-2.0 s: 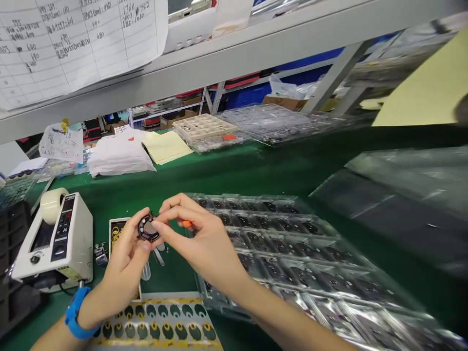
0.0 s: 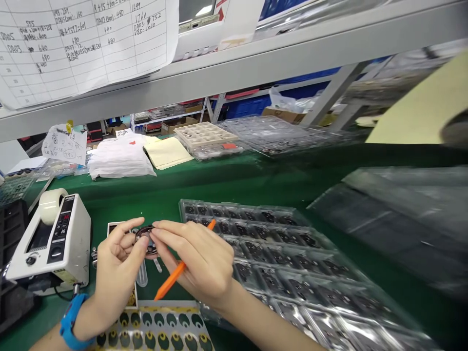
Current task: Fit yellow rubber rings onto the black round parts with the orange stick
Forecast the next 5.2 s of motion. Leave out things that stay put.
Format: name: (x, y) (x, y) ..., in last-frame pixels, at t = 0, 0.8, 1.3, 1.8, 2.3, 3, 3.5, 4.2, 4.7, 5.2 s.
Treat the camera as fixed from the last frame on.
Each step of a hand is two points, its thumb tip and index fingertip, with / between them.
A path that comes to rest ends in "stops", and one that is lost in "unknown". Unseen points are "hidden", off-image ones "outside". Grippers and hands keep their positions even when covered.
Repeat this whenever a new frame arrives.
orange stick: (181, 266) (182, 270) (189, 243) (190, 287) (187, 257) (184, 260) (174, 246) (180, 243) (167, 230) (172, 235)
black round part: (146, 241) (148, 243) (142, 240) (139, 252) (145, 238) (144, 239) (154, 238) (163, 227) (148, 233) (149, 245)
left hand: (151, 236)/(146, 223) (147, 243)/(150, 228) (150, 235)/(142, 233) (146, 251)/(146, 251) (151, 238)/(150, 241) (147, 233)/(138, 246) (138, 255)/(146, 240) (43, 288)/(45, 305) (116, 257)/(109, 280) (145, 247)/(139, 266)
right hand: (158, 236)/(152, 235) (158, 240)/(149, 239) (163, 227)/(160, 233) (157, 245)/(169, 265) (155, 236)/(167, 254) (151, 236)/(163, 253) (137, 242)/(150, 260) (151, 243)/(154, 247) (154, 238)/(158, 246) (160, 243)/(166, 252)

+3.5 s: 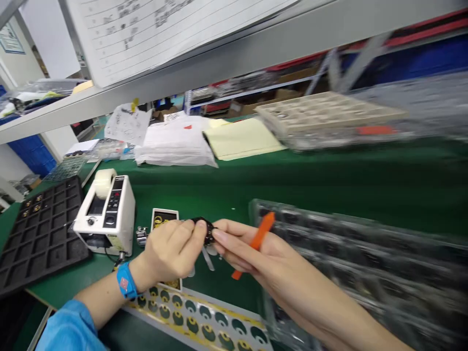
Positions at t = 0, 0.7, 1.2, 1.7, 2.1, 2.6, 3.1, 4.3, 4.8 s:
orange stick: (257, 240) (264, 239) (252, 219) (260, 226) (256, 228) (257, 222) (237, 225) hidden hidden
black round part: (203, 231) (218, 223) (198, 225) (198, 237) (197, 237) (195, 229) (183, 222) (246, 192) (246, 192)
left hand: (197, 240)/(207, 227) (101, 243)/(100, 256) (181, 232)/(169, 252) (212, 232)/(200, 249) (206, 229)/(196, 246) (189, 213)/(181, 220) (223, 237)/(228, 221) (37, 218)/(35, 220) (33, 204)/(33, 208)
right hand: (205, 224)/(213, 248) (220, 230)/(217, 237) (236, 223)/(229, 235) (245, 229)/(241, 244) (241, 227)/(242, 245) (242, 227)/(237, 239) (224, 226)/(211, 230) unknown

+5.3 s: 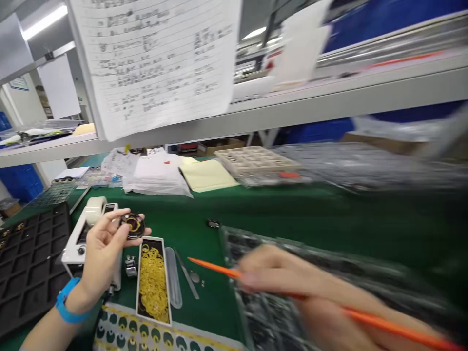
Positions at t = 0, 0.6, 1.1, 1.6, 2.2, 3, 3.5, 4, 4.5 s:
orange stick: (307, 297) (242, 273) (236, 276) (218, 279) (283, 268) (204, 268) (210, 261) (207, 240) (213, 245)
black round part: (132, 225) (170, 223) (173, 228) (176, 231) (173, 236) (179, 241) (187, 246) (157, 219) (173, 232)
left hand: (131, 222)/(131, 212) (162, 223)/(161, 207) (169, 226)/(167, 212) (173, 230)/(173, 217) (185, 237)/(177, 228) (185, 244)/(182, 234) (188, 258)/(193, 235) (167, 229)/(158, 212) (178, 242)/(173, 223)
right hand: (276, 298)/(239, 283) (205, 257)/(189, 252) (205, 254)/(192, 247) (201, 259)/(185, 251) (240, 242)/(224, 238) (194, 245)/(188, 248) (198, 246)/(195, 253) (188, 240)/(192, 246) (185, 240)/(187, 252)

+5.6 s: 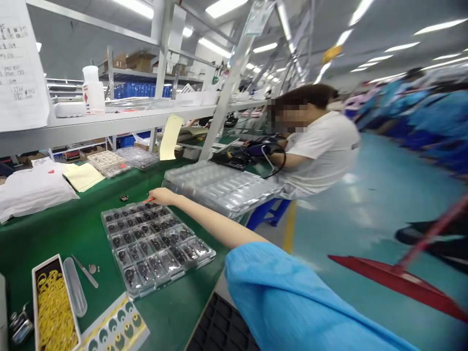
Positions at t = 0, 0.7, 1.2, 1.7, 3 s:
orange stick: (148, 201) (147, 197) (94, 223) (81, 229) (80, 237)
black round part: hidden hidden (46, 259) (55, 251) (57, 252)
small grey disc: hidden hidden (70, 230) (58, 250) (60, 254)
right hand: (149, 202)/(148, 198) (147, 201)/(146, 197) (77, 226)/(72, 231) (63, 245)/(68, 251) (66, 248)/(65, 256)

